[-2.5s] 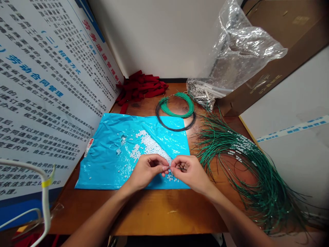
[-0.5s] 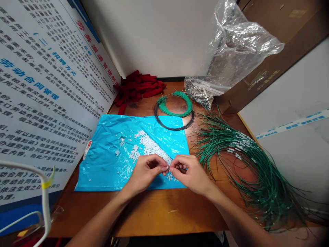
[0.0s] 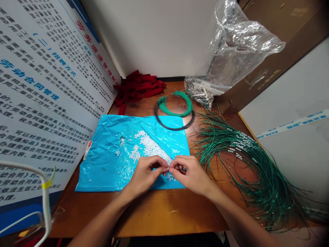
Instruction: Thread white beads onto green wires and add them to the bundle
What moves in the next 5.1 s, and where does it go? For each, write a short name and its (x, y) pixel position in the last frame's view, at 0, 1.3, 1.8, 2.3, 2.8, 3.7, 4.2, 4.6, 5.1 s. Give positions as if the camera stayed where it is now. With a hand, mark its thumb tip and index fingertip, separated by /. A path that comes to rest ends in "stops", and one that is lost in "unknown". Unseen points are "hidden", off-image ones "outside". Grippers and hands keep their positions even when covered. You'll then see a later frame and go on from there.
thin green wire: (170, 167) (165, 161) (162, 151) (165, 156) (164, 162) stops
left hand: (168, 168)/(169, 170) (156, 158)/(153, 157) (133, 144)/(126, 143) (145, 151)/(139, 150) (164, 162)/(160, 163) unknown
right hand: (172, 169)/(171, 173) (178, 167)/(177, 169) (192, 160)/(191, 163) (192, 163)/(186, 158) (165, 164)/(165, 166) stops

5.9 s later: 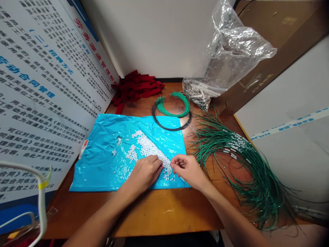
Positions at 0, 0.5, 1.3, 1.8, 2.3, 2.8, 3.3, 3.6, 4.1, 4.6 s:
left hand: (162, 166)/(160, 169) (162, 166)/(159, 170) (167, 166)/(167, 166) (167, 168)/(167, 166) (167, 168)/(167, 166) (167, 168)/(166, 167) (167, 169)/(165, 167) (168, 168)/(165, 166) (168, 168)/(165, 167) (168, 168)/(166, 169)

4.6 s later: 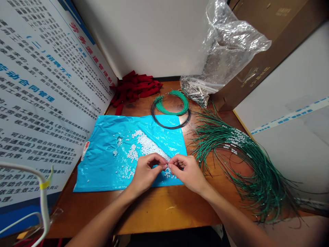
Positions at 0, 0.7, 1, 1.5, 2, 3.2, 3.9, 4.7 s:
thin green wire: (169, 164) (167, 164) (167, 164) (162, 156) (159, 149) (168, 164) (167, 164) (184, 182)
left hand: (168, 165)/(166, 166) (167, 164)/(166, 164) (166, 163)/(166, 165) (147, 150)/(143, 148) (129, 142)/(124, 140) (165, 163)/(162, 161) (166, 162)/(162, 160) (162, 166)/(163, 167)
right hand: (170, 165)/(169, 169) (167, 165)/(168, 166) (167, 166)/(167, 167) (179, 164)/(180, 165) (193, 161)/(191, 163) (167, 162)/(168, 163) (166, 163)/(168, 165) (172, 163)/(171, 164)

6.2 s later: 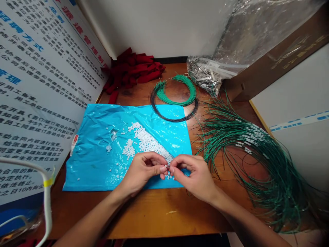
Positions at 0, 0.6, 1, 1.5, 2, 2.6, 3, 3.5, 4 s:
thin green wire: (175, 174) (175, 174) (175, 175) (175, 175) (189, 194) stops

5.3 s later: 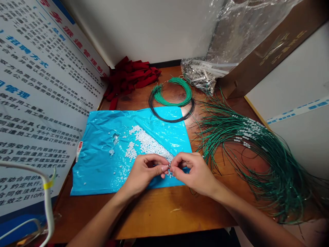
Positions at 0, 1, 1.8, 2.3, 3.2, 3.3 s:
thin green wire: (192, 192) (192, 192) (192, 192) (189, 190) (166, 155) (163, 150)
left hand: (170, 167)/(169, 167) (170, 167)/(169, 166) (170, 168)/(170, 166) (171, 166)/(171, 166) (149, 153)/(147, 148) (138, 147)/(135, 142)
right hand: (173, 168)/(173, 172) (173, 168)/(173, 172) (173, 168)/(173, 172) (171, 166)/(171, 171) (183, 165)/(184, 166) (191, 164)/(191, 165)

